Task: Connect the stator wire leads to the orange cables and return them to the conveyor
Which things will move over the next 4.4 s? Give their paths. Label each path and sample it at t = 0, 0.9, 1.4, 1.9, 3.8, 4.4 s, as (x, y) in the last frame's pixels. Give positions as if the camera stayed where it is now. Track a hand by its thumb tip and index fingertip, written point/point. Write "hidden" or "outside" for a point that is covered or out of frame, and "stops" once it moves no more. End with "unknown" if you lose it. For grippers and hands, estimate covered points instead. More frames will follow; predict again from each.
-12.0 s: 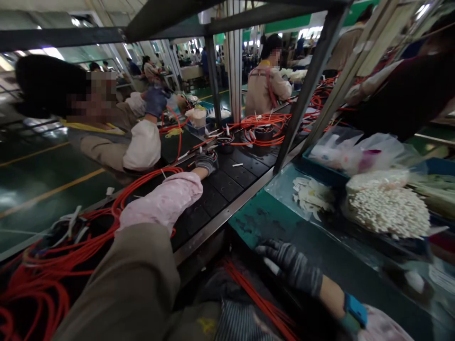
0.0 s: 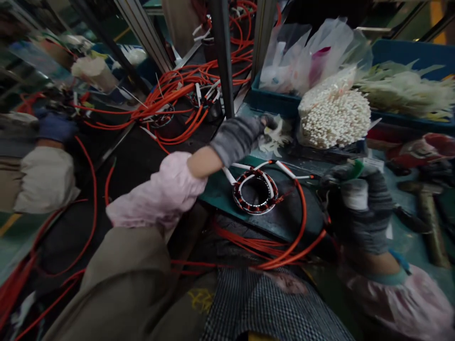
ring-shaped stator with orange cables: (255, 190) (254, 190) (258, 211) (257, 214) (264, 189) (267, 188)
curved green circuit board: (351, 170) (244, 197) hidden hidden (255, 199) (268, 204)
left hand: (263, 141)/(268, 132) (227, 208)/(231, 199) (255, 233)/(257, 190) unknown
right hand: (345, 176)/(333, 176) (248, 200)/(247, 193) (261, 229)/(250, 221) (265, 239)/(253, 231) (269, 194)/(269, 190) (277, 212)/(284, 220)

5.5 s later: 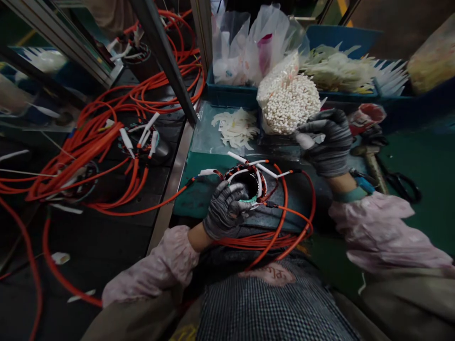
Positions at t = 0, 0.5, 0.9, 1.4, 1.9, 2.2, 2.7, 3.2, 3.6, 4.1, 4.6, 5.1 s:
ring-shaped stator with orange cables: (245, 187) (246, 186) (246, 186) (244, 187) (245, 187) (246, 185) (247, 185) (242, 189) (243, 189) (238, 184) (237, 185) (234, 186)
curved green circuit board: (250, 203) (252, 199) (253, 200) (252, 200) (252, 200) (251, 200) (246, 201) (251, 201) (252, 199) (251, 190) (249, 191) hidden
white cable tie: (316, 112) (281, 207) (267, 210) (251, 212) (256, 207) (258, 201) (262, 202) (269, 187) (271, 188) (261, 165) stops
left hand: (252, 209)/(248, 205) (252, 211)/(249, 205) (253, 211)/(250, 205) (255, 209)/(250, 205) (254, 212)/(250, 206) (256, 212)/(251, 205) (245, 207)/(251, 203) (231, 206)/(234, 203) (233, 206)/(236, 201) (240, 207)/(234, 199) stops
right hand: (297, 127)/(298, 130) (311, 201)/(310, 200) unknown

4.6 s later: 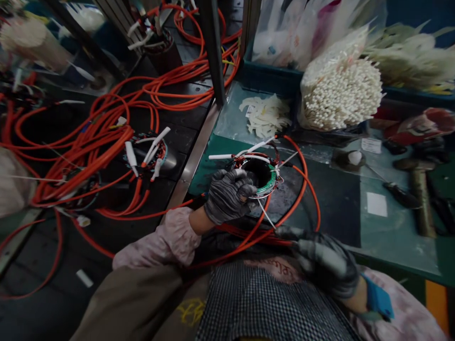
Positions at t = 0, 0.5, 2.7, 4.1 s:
ring-shaped stator with orange cables: (257, 175) (255, 176) (255, 175) (237, 200)
curved green circuit board: (269, 184) hidden (265, 184) (243, 192)
white cable tie: hidden (257, 197) (258, 196) (230, 240)
small white glue bottle: (355, 157) (355, 157) (363, 158) (240, 239)
left hand: (256, 201)/(253, 189) (257, 198)/(253, 190) (252, 168)/(246, 162) (223, 202)/(230, 183)

